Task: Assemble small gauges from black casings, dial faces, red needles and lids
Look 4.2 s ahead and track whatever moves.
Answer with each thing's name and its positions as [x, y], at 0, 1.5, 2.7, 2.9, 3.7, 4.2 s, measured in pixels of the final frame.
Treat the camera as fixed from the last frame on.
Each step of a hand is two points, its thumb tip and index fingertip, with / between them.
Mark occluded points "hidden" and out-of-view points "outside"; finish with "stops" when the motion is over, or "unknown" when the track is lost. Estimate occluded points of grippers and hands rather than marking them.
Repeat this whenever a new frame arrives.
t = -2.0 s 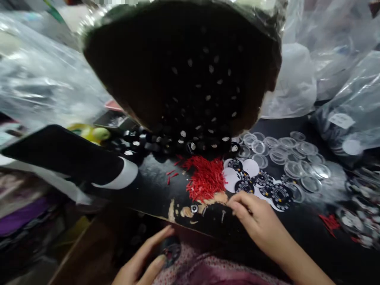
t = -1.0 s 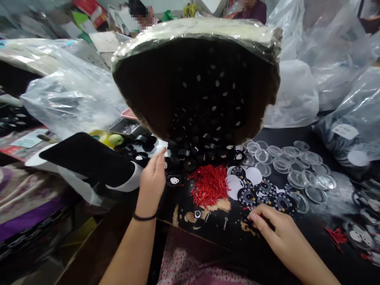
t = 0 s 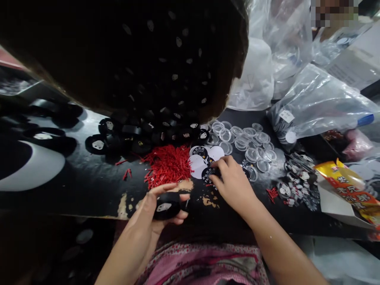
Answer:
round black gauge casing: [167, 207] [186, 192] [174, 203] [180, 202] [168, 188] [189, 192]
black printed dial face: [209, 175] [187, 192] [176, 202] [181, 202] [169, 187] [191, 191]
red gauge needle: hidden hidden [209, 188] [209, 188] [191, 194] [194, 196]
left hand: [156, 188]/[173, 185] [184, 197]/[185, 183] [178, 205]/[178, 193] [180, 201]/[179, 193] [175, 190]/[175, 177] [194, 196]/[192, 186]
right hand: [213, 174]/[213, 166] [195, 186]/[197, 187] [217, 192]/[213, 191] [212, 187]/[213, 188] [197, 195]/[199, 201] [200, 196]/[200, 204]

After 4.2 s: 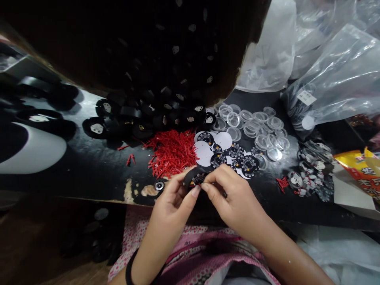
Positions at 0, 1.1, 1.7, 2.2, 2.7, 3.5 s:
round black gauge casing: [194, 180] hidden hidden [214, 184] [218, 194] outside
black printed dial face: [197, 179] hidden hidden [215, 183] [219, 195] hidden
red gauge needle: [199, 184] hidden hidden [214, 183] hidden hidden
clear round plastic lid: [260, 162] [260, 162] [263, 159] [258, 163] [219, 194] outside
right hand: [206, 184]/[206, 192] [217, 178]/[214, 180] [260, 165]/[261, 151] [264, 166]/[257, 152] [225, 166]/[221, 183] outside/[207, 268]

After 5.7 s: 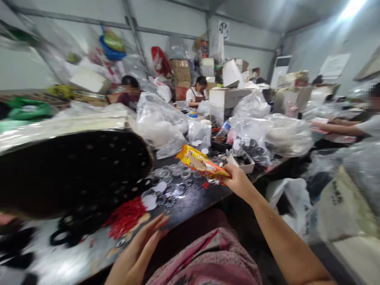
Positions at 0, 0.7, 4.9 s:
yellow and orange snack packet: [202, 164] [166, 203] [152, 237]
left hand: [162, 237]/[164, 222] [172, 212]/[173, 210] unknown
right hand: [220, 176]/[220, 176] [191, 209]/[195, 213] [212, 217]/[207, 219]

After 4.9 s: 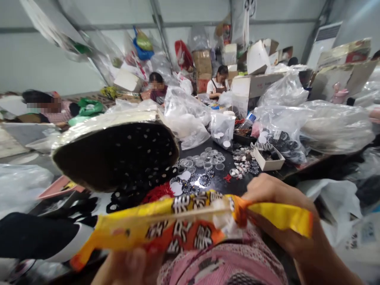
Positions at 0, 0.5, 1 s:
yellow and orange snack packet: [187, 224] [195, 200] [236, 192]
right hand: [252, 215]/[246, 217] [232, 198]/[233, 201] [262, 189]/[256, 187]

